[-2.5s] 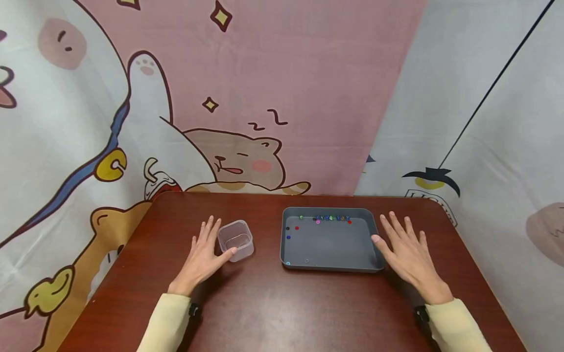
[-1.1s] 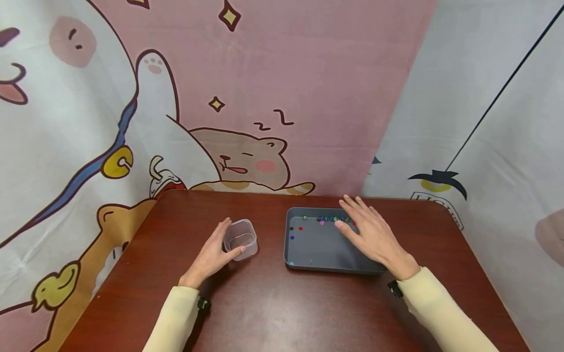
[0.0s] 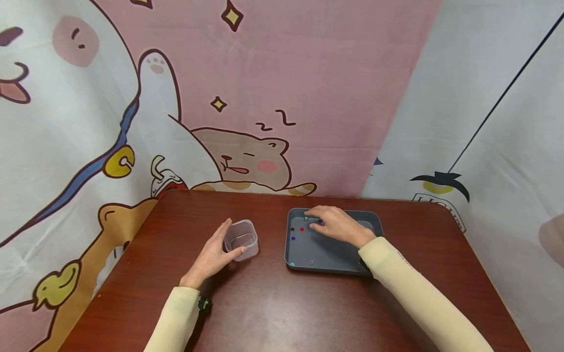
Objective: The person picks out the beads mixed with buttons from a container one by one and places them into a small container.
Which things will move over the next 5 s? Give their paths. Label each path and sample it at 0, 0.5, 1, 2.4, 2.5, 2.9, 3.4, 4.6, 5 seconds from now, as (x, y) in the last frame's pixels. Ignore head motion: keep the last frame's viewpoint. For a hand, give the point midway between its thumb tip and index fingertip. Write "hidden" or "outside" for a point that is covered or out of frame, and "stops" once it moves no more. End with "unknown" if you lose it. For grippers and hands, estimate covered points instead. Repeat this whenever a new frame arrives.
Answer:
light green glass bead: (306, 219) (306, 219) (306, 219) (309, 221) (309, 221) (310, 219) (303, 217) (256, 234) (248, 233)
right hand: (314, 221) (311, 221) (310, 222) (315, 226) (315, 225) (315, 222) (308, 219) (261, 236) (253, 236)

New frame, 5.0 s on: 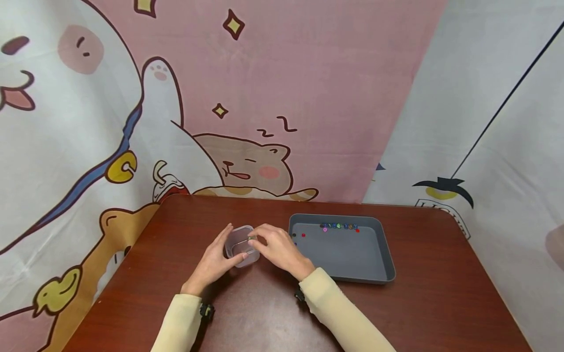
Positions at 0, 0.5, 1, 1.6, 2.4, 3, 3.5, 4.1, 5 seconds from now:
right hand: (254, 241) (254, 241) (255, 241) (264, 239) (315, 225) (329, 220) (331, 222) (332, 223) (330, 227)

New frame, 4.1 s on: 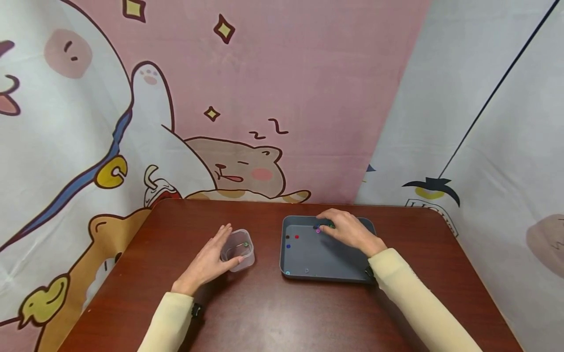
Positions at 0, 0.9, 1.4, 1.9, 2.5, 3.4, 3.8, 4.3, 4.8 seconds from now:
blue glass bead: hidden hidden hidden hidden (323, 232) (322, 230) (321, 224) (313, 222) (295, 225)
right hand: (325, 224) (323, 228) (324, 230) (325, 233) (326, 236) (327, 230) (327, 226) (318, 225) (301, 228)

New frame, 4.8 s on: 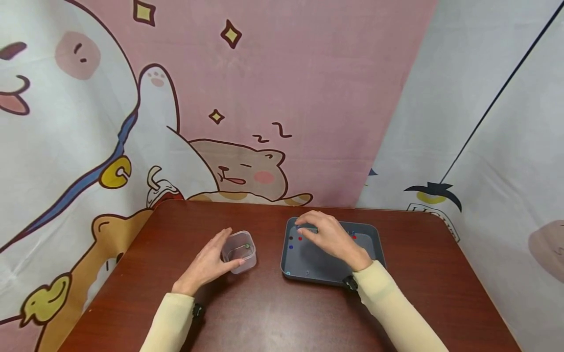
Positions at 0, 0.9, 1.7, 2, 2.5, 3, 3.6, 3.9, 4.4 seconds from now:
blue glass bead: (297, 227) (261, 239) (246, 241) (246, 242) (246, 243) (249, 245) stops
right hand: (303, 230) (266, 241) (249, 244) (249, 244) (250, 247) (250, 247) (264, 242) (278, 238) (303, 227)

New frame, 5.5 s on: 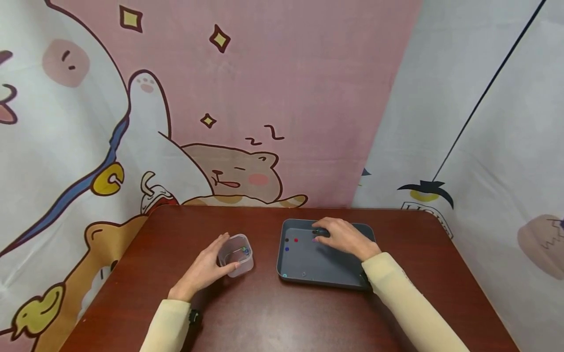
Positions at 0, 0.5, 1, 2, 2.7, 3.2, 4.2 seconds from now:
dark green glass bead: (317, 232) (317, 232) (317, 232) (317, 232) (316, 236) (315, 238) (307, 227)

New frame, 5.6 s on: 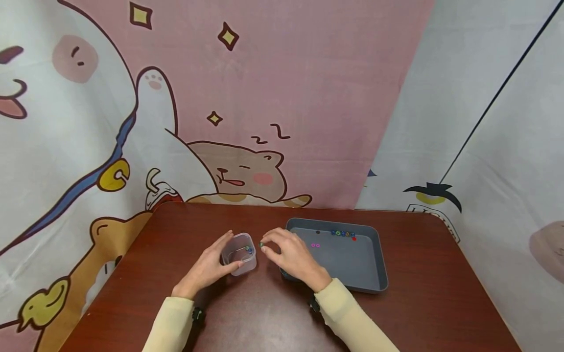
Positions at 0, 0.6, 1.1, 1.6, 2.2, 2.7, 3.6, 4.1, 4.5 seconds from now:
dark green glass bead: (263, 243) (254, 248) (251, 248) (249, 249) (244, 251) stops
right hand: (267, 247) (259, 250) (256, 251) (255, 251) (272, 245) (298, 244) (337, 237) (340, 237) (341, 234)

